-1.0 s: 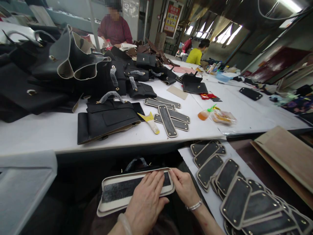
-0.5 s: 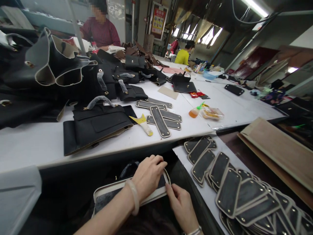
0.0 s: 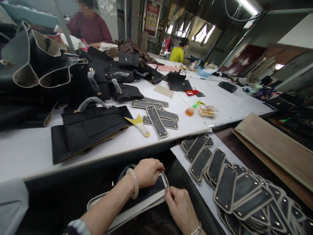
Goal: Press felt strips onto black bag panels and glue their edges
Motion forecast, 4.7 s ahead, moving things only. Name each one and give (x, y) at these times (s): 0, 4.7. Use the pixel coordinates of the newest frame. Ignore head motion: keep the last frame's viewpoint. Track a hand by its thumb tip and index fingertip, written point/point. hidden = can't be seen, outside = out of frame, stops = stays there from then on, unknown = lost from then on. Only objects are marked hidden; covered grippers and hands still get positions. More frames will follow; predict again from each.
right hand: (166, 187)/(172, 204) (35, 199)/(43, 189)

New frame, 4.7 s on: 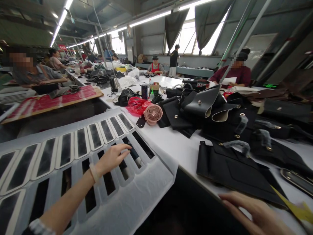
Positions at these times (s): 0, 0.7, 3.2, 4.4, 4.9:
white pen: hidden (161, 150) (161, 150) (164, 156) (185, 162)
small white paper sheet: hidden hidden hidden (172, 166) (177, 172)
left hand: (129, 151)/(132, 150) (138, 118)/(137, 117) unknown
right hand: (224, 207)/(218, 199) (167, 152)/(169, 154) (166, 152)/(170, 153) (197, 163)/(195, 170) (192, 150)/(190, 160)

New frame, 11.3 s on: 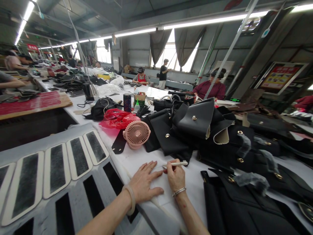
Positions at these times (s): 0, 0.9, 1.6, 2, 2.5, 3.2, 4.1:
white pen: (175, 164) (178, 165) (180, 164) (180, 164) (180, 164) (180, 164) (167, 170)
small white paper sheet: (161, 183) (161, 183) (161, 183) (161, 183) (161, 183) (161, 183) (154, 163)
left hand: (163, 194)/(163, 173) (149, 179)/(154, 175) (151, 175)/(155, 173) (154, 173)/(157, 173) (156, 171)/(159, 171) (157, 172)/(161, 170) (159, 185)/(151, 162)
right hand: (168, 161)/(169, 165) (170, 161)/(173, 164) (173, 160)/(175, 163) (173, 160)/(176, 163) (173, 160)/(176, 163) (173, 160)/(175, 163) (160, 170)/(159, 161)

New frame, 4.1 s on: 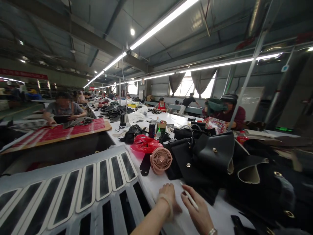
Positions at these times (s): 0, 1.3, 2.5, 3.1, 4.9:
white pen: (190, 197) (182, 205) (185, 212) (181, 208) (167, 184)
small white paper sheet: (176, 193) (167, 193) (157, 183) (152, 181) (141, 156)
left hand: (183, 215)/(173, 189) (173, 205)/(165, 184) (165, 195)/(161, 188) (164, 193)/(160, 189) (140, 155)/(139, 153)
right hand: (182, 195)/(182, 187) (180, 225)/(181, 206) outside/(184, 232) outside/(181, 227) (173, 204)/(168, 196)

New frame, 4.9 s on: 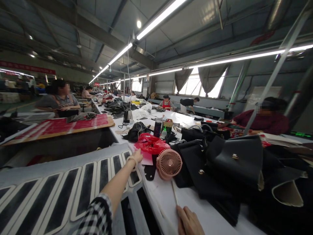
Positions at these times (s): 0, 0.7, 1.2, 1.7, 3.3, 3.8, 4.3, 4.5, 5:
right hand: (184, 219)/(176, 208) (146, 176)/(146, 176) outside unknown

